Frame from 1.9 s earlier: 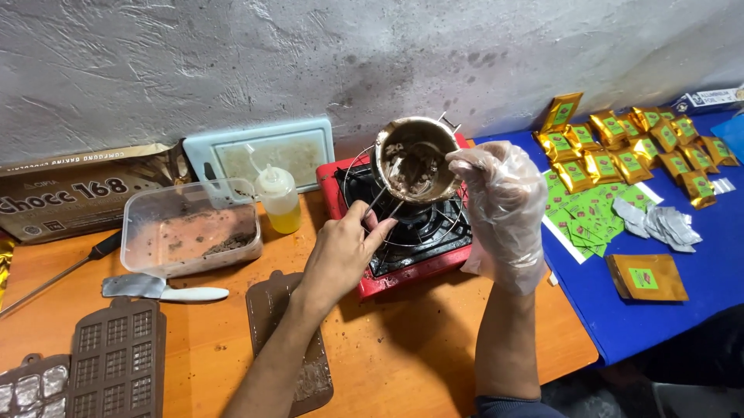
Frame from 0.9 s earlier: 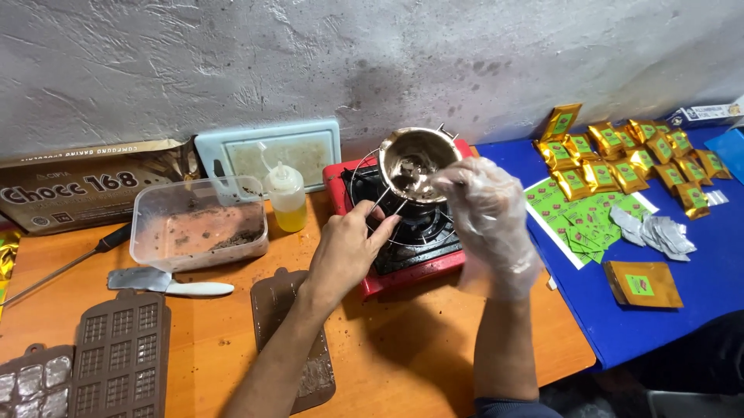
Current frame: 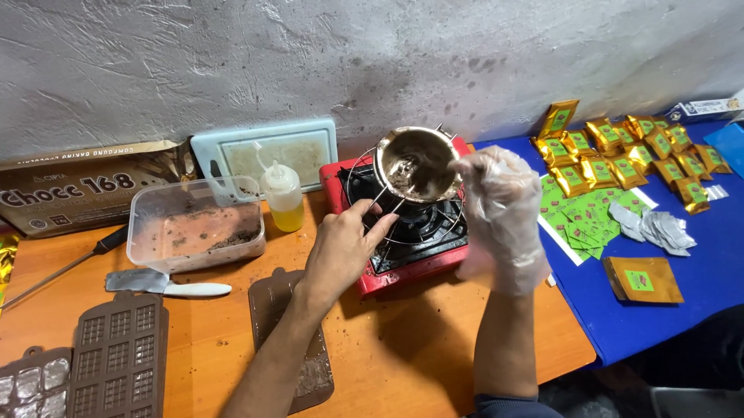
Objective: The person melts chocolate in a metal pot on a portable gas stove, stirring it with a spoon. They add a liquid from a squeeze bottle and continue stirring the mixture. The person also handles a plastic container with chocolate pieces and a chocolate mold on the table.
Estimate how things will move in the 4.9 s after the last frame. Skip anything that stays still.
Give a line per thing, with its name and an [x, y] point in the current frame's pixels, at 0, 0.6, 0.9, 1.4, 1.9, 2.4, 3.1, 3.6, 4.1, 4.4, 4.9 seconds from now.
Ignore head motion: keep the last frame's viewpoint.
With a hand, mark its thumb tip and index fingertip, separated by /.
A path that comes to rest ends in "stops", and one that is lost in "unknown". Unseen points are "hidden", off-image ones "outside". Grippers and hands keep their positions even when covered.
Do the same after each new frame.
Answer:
metal spoon: [441, 178] [444, 169] [443, 181] [430, 178] [421, 185] [417, 169] [422, 169] [419, 160] [420, 162] [418, 152] [439, 163]
left hand: [395, 221]/[386, 219] [398, 226]/[389, 218] [396, 224]/[386, 221] [391, 221]/[377, 225] [387, 229]/[373, 231] [384, 230]/[381, 223] [387, 227]/[382, 225] [388, 227]/[382, 219] [388, 227]/[382, 214] stops
right hand: [459, 167]/[455, 182] [463, 160]/[459, 167] [452, 168]/[451, 182] [445, 161]/[442, 167] [439, 160]/[437, 167] [431, 166]/[434, 175] [433, 164]/[437, 167] [437, 158]/[436, 185] [433, 174]/[433, 184] [437, 150]/[439, 162] [432, 157]/[437, 169]

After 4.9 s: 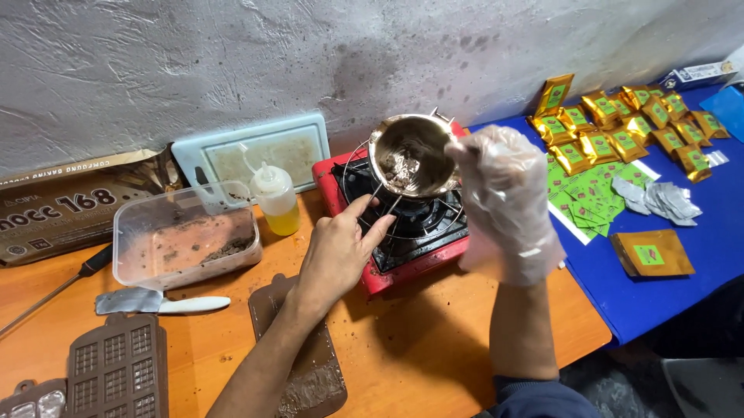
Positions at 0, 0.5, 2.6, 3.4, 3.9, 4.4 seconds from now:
metal spoon: [438, 151] [411, 176] [440, 160] [419, 157] [448, 159] [432, 180]
left hand: [390, 222]/[379, 207] [389, 222]/[378, 205] outside [388, 218]/[371, 206] [381, 217]/[370, 218] [384, 226]/[378, 225]
right hand: [432, 145]/[436, 157] [411, 165]/[422, 174] [446, 134]/[458, 161] [432, 139]/[436, 155] [494, 107]/[473, 123] [484, 165]/[488, 157]

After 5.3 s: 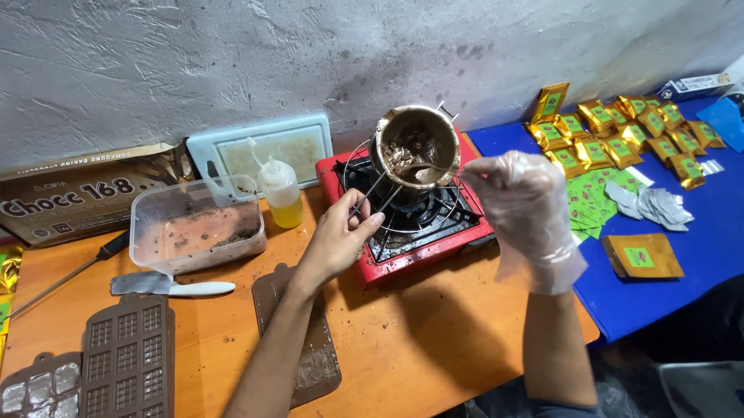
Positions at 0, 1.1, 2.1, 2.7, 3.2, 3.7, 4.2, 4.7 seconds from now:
metal spoon: [439, 170] [451, 142] [433, 155] [458, 151] [451, 157] [445, 163] [450, 178] [466, 179]
left hand: [378, 218]/[371, 218] [384, 214]/[381, 227] stops
right hand: [466, 169]/[471, 173] [471, 116]/[466, 137] [456, 136]/[448, 162] [480, 123]/[474, 135] [476, 130]/[462, 142] [459, 138]/[459, 164] [485, 155]/[470, 174] [513, 155]/[494, 171]

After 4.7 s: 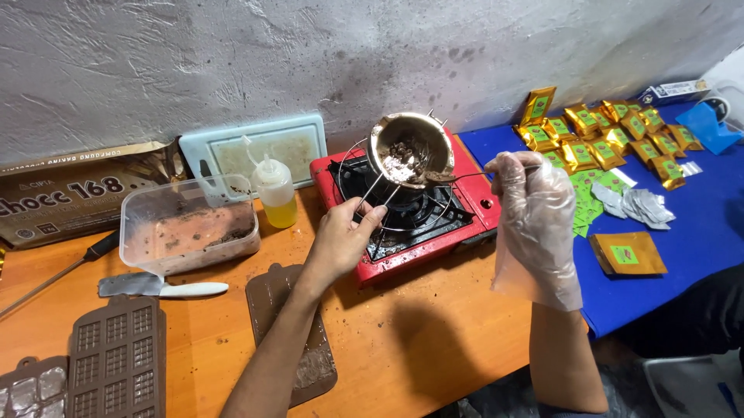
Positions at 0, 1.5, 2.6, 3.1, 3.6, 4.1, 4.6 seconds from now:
small steel melting pot with wire handle: [410, 150] [411, 146] [413, 141] [412, 134] [410, 152] [409, 150] [404, 150]
metal spoon: [463, 175] [419, 159] [445, 145] [439, 139] [437, 167] [429, 160] [401, 139]
left hand: [381, 212]/[380, 227] [378, 210]/[375, 225] [379, 204]/[376, 223] [380, 201]/[379, 221] [380, 212]/[385, 219] [381, 220]/[370, 203] [382, 219]/[365, 195]
right hand: [509, 152]/[490, 168] [447, 151]/[445, 169] [465, 143]/[467, 147] [453, 161]/[453, 157] [452, 157]/[463, 176] [437, 161]/[441, 168] [403, 105]/[417, 132]

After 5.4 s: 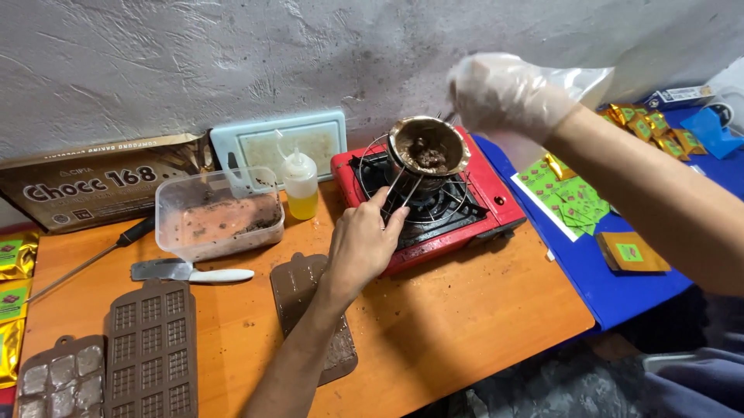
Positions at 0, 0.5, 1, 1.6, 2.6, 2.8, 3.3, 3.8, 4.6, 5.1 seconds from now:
metal spoon: [442, 125] [449, 154] [436, 147] [442, 160] [439, 162] [438, 140] [442, 159] [435, 139] [447, 160] [432, 136]
right hand: [454, 87]/[466, 112] [459, 110]/[490, 137] [460, 112]/[474, 131] [449, 106]/[476, 135] [456, 134]/[467, 144] [465, 122]/[478, 128] [458, 129]/[479, 151] [468, 98]/[461, 103] [455, 136]/[479, 144] [453, 115]/[479, 135]

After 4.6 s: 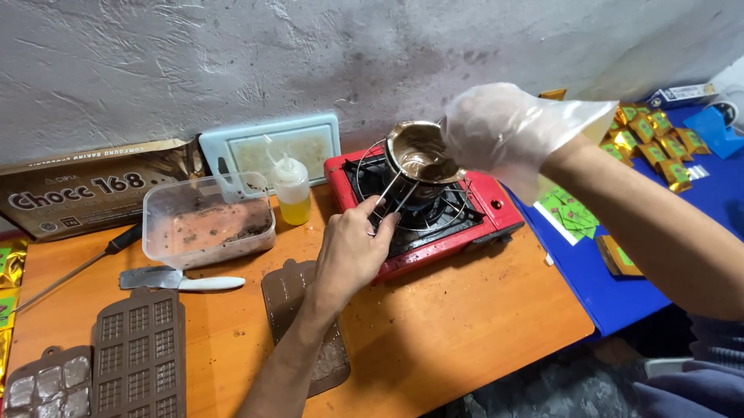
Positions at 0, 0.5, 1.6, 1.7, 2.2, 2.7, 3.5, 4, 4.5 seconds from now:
metal spoon: [439, 165] [423, 140] [429, 141] [414, 149] [417, 147] [449, 158] [443, 145] [430, 162] [447, 143]
right hand: [447, 139]/[473, 148] [445, 119]/[472, 139] [454, 94]/[461, 116] [448, 105]/[456, 123] [435, 124]/[453, 122] [447, 131]/[474, 142] [453, 111]/[488, 135] [440, 130]/[477, 143] [444, 119]/[485, 131]

